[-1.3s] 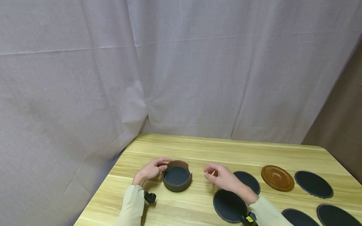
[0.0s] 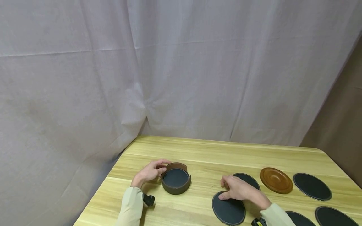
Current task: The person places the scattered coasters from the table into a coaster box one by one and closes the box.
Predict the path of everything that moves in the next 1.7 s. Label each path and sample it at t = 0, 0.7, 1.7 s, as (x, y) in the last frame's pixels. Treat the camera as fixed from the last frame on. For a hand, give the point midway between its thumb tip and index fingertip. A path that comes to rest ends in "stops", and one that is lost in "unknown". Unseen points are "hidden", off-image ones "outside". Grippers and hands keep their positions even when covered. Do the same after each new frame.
round black coaster: (228, 208) (229, 207) (212, 195)
right hand: (226, 192) (228, 191) (215, 177)

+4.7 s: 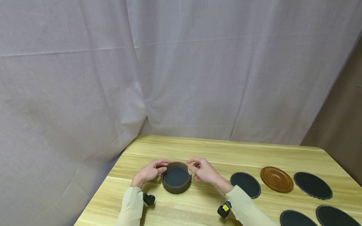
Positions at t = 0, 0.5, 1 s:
right hand: (193, 165) (205, 164) (218, 167)

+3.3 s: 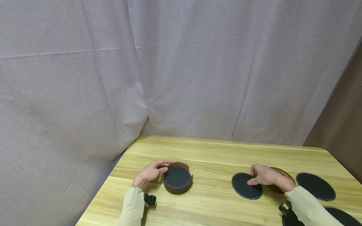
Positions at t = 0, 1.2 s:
right hand: (254, 178) (250, 167)

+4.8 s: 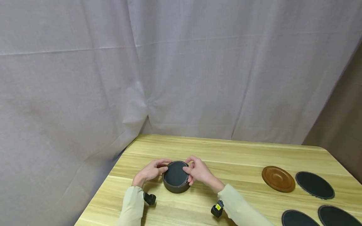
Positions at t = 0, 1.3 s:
right hand: (190, 166) (220, 159)

